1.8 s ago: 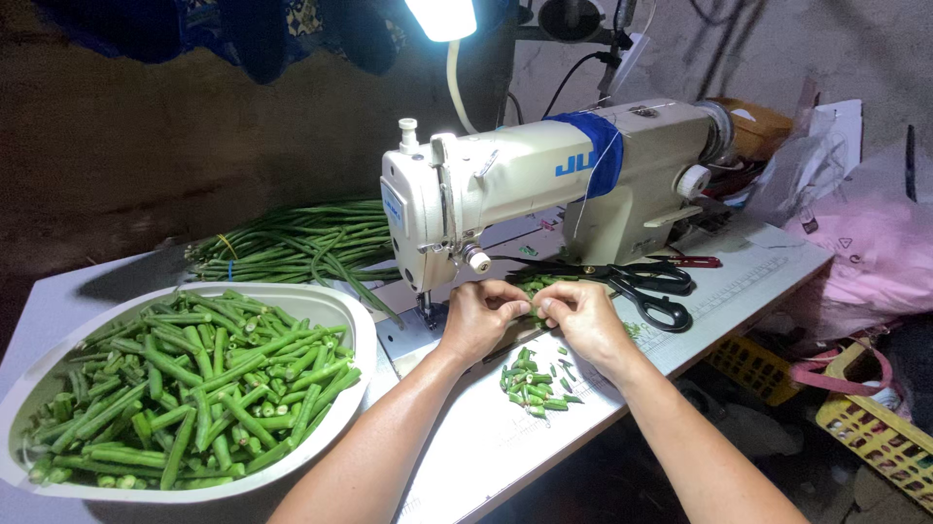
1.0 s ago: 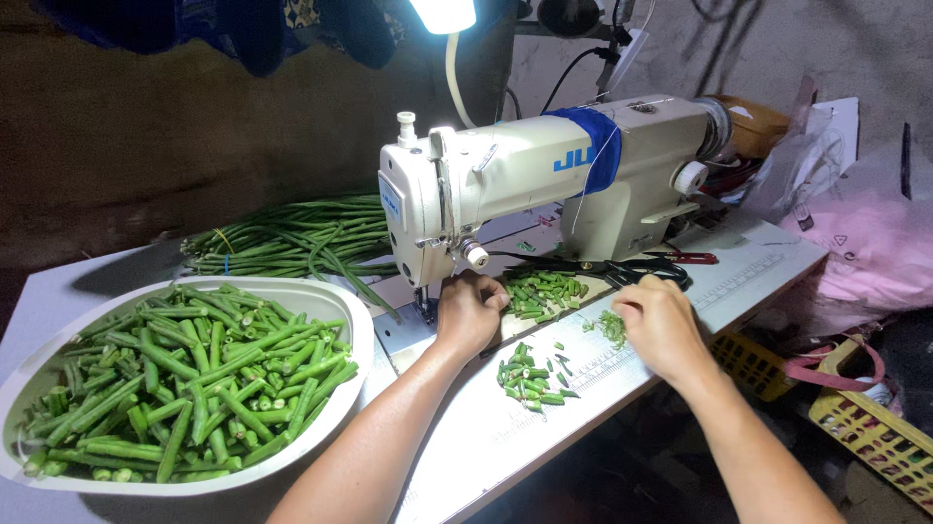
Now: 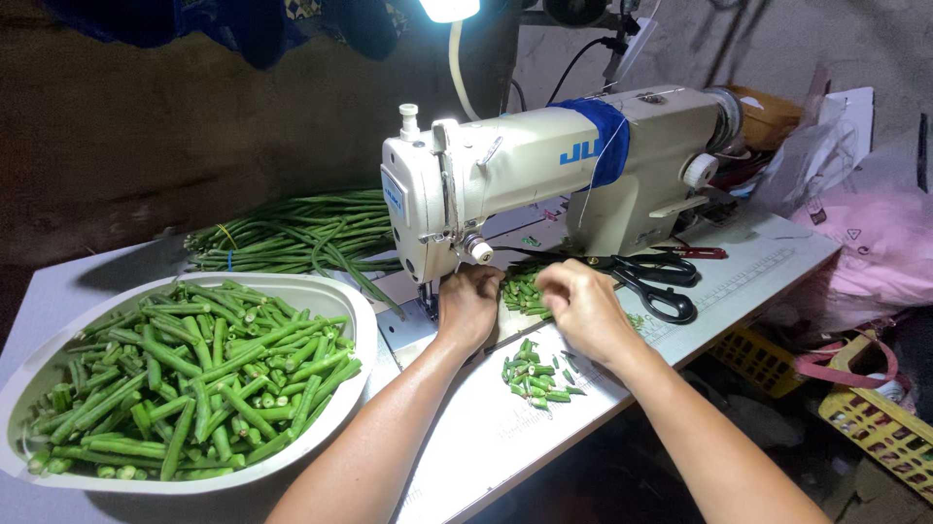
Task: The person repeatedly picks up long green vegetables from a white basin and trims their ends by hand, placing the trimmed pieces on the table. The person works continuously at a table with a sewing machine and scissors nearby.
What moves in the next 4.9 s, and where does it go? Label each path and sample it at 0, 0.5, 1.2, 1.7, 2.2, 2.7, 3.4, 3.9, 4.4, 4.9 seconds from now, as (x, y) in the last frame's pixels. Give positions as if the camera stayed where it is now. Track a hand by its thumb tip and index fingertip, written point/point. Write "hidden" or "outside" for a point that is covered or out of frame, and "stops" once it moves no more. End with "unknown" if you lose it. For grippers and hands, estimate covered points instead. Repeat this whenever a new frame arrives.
small pile of green bean ends: (535, 376) (535, 376) (535, 376) (535, 376) (535, 376) (535, 376) (527, 367) (543, 349) stops
short green bean piece: hidden hidden hidden hidden hidden hidden hidden hidden (545, 353) (580, 320)
left hand: (493, 277)/(497, 277) (490, 280)/(498, 278) (489, 280)/(498, 280) (491, 281)/(499, 279) (495, 281)/(505, 282) (502, 284)/(507, 280) (498, 283)/(505, 282) (497, 282)/(505, 280) (496, 281)/(505, 280) (571, 333)/(575, 314)
right hand: (546, 298)/(538, 288) (575, 318)/(568, 318) (563, 332)/(561, 338) (574, 360)/(569, 346) (577, 352)/(573, 359) (553, 277)/(546, 271) (510, 402)/(491, 372) (567, 324)/(551, 310) (549, 365)/(550, 355) (589, 318)/(580, 320)

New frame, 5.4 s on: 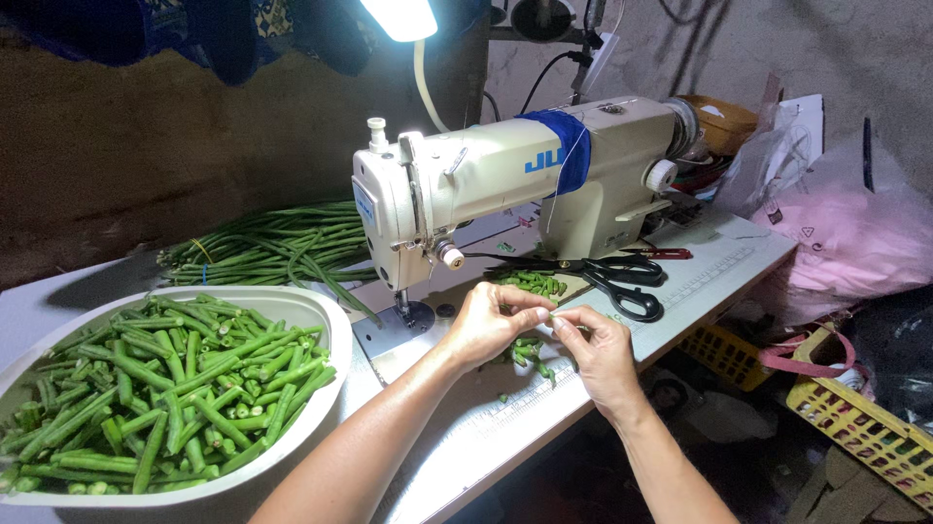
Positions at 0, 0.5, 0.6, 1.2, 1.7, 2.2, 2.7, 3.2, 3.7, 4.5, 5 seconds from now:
short green bean piece: (551, 316) (545, 318) (529, 305) hidden hidden hidden hidden hidden hidden hidden hidden
short green bean piece: hidden hidden hidden hidden hidden hidden hidden hidden (509, 355) (543, 325) hidden
left hand: (543, 317)/(547, 305) (538, 325)/(539, 316) (518, 308)/(522, 302) (473, 291)/(471, 284) (473, 292)/(474, 287) (466, 288)/(469, 285) (463, 290)/(469, 284) (464, 289)/(472, 283) (463, 288)/(471, 281) (536, 327)/(538, 315) (477, 291)/(480, 288)
right hand: (553, 324)/(544, 321) (562, 319)/(555, 316) (569, 314)/(561, 313) (591, 312)/(589, 293) (586, 356)/(580, 344) (537, 303)/(525, 293) (537, 367)/(541, 364) (522, 306)/(523, 302) (514, 359)/(517, 356) (546, 320)/(543, 321) (588, 316)/(589, 313)

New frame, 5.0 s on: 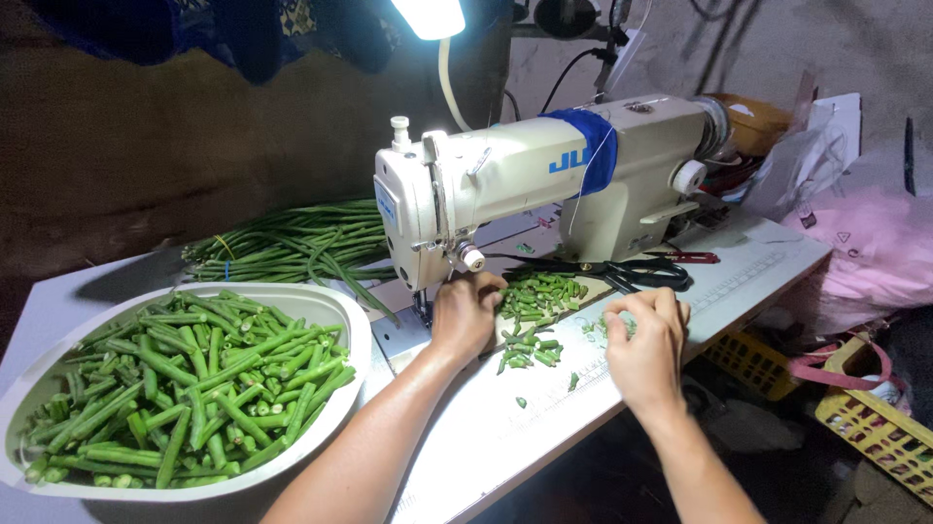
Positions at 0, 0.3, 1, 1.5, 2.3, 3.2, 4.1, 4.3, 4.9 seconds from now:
short green bean piece: hidden hidden (523, 335) (556, 302) (566, 307) hidden hidden hidden hidden
short green bean piece: hidden hidden hidden hidden hidden (505, 338) (554, 304) (555, 307) hidden
left hand: (497, 292)/(500, 290) (490, 296)/(495, 286) (491, 291)/(504, 281) (548, 305)/(551, 294) (551, 306)/(565, 299) (491, 297)/(492, 291) (554, 314)/(547, 308) (552, 311)/(546, 305) (508, 291)/(508, 283)
right hand: (612, 321)/(613, 317) (613, 324)/(610, 320) (524, 327)/(522, 329) (570, 301)/(562, 293) (583, 307)/(578, 315) (509, 338)/(510, 335) (553, 295)/(552, 300) (557, 296)/(558, 299) (597, 305)/(597, 306)

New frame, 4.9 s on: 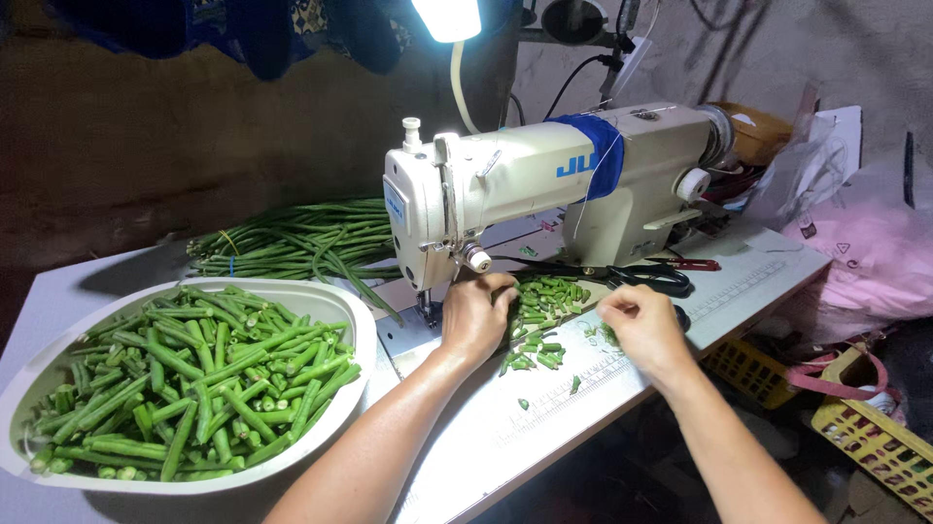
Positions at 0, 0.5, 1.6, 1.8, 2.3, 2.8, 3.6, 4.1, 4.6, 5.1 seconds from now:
short green bean piece: hidden hidden (561, 301) (559, 303) (539, 289) hidden hidden hidden hidden hidden
left hand: (511, 292)/(512, 284) (505, 297)/(505, 288) (552, 305)/(550, 297) (553, 305)/(557, 295) (527, 292)/(535, 284) (498, 295)/(499, 285) (497, 294)/(505, 287) (523, 313)/(531, 311) (499, 303)/(513, 291) (497, 304)/(515, 293)
right hand: (599, 308)/(599, 309) (616, 317)/(632, 315) (563, 312)/(566, 306) (559, 314)/(564, 308) (552, 324)/(566, 298) (566, 334)/(562, 326) (556, 339)/(556, 338) (576, 324)/(571, 314) (554, 307)/(555, 300) (544, 352)/(542, 337)

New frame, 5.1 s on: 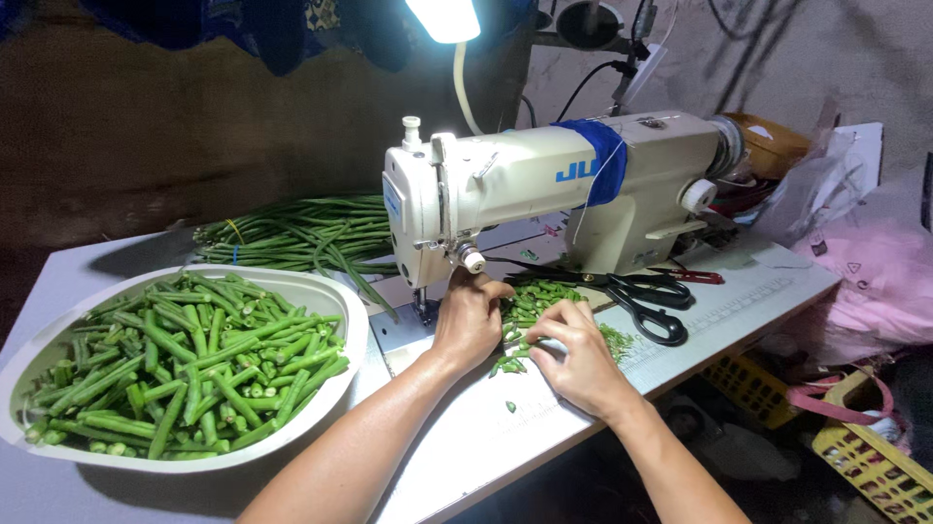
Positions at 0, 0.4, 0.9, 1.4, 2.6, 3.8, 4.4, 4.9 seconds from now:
short green bean piece: hidden (539, 328) (553, 312) (516, 298) hidden hidden hidden hidden
left hand: (489, 304)/(508, 294) (518, 308)/(525, 301) (549, 322)/(548, 309) (508, 304)/(515, 292) (542, 314)/(542, 315) (494, 286)/(496, 286) (499, 288)/(502, 286) (526, 304)/(531, 295)
right hand: (531, 355)/(530, 340) (545, 332)/(542, 325) (557, 318)/(553, 316) (603, 307)/(604, 310) (554, 324)/(552, 321) (561, 324)/(558, 322) (516, 348)/(515, 346) (557, 308)/(560, 304)

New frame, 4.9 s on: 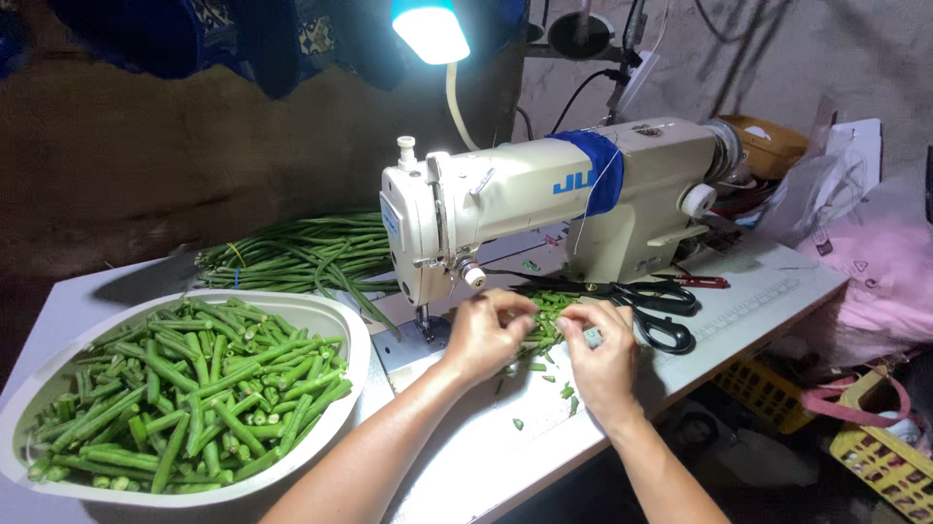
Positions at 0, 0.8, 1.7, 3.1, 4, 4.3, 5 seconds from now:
left hand: (529, 317)/(534, 307) (543, 324)/(545, 312) (501, 314)/(504, 304) (489, 303)/(496, 295) (490, 303)/(497, 295) (489, 303)/(497, 295) (480, 300)/(479, 297)
right hand: (561, 320)/(563, 316) (555, 322)/(559, 322) (602, 330)/(605, 327) (563, 356)/(559, 345) (562, 373)/(549, 363) (564, 374)/(560, 368) (554, 407)/(553, 362)

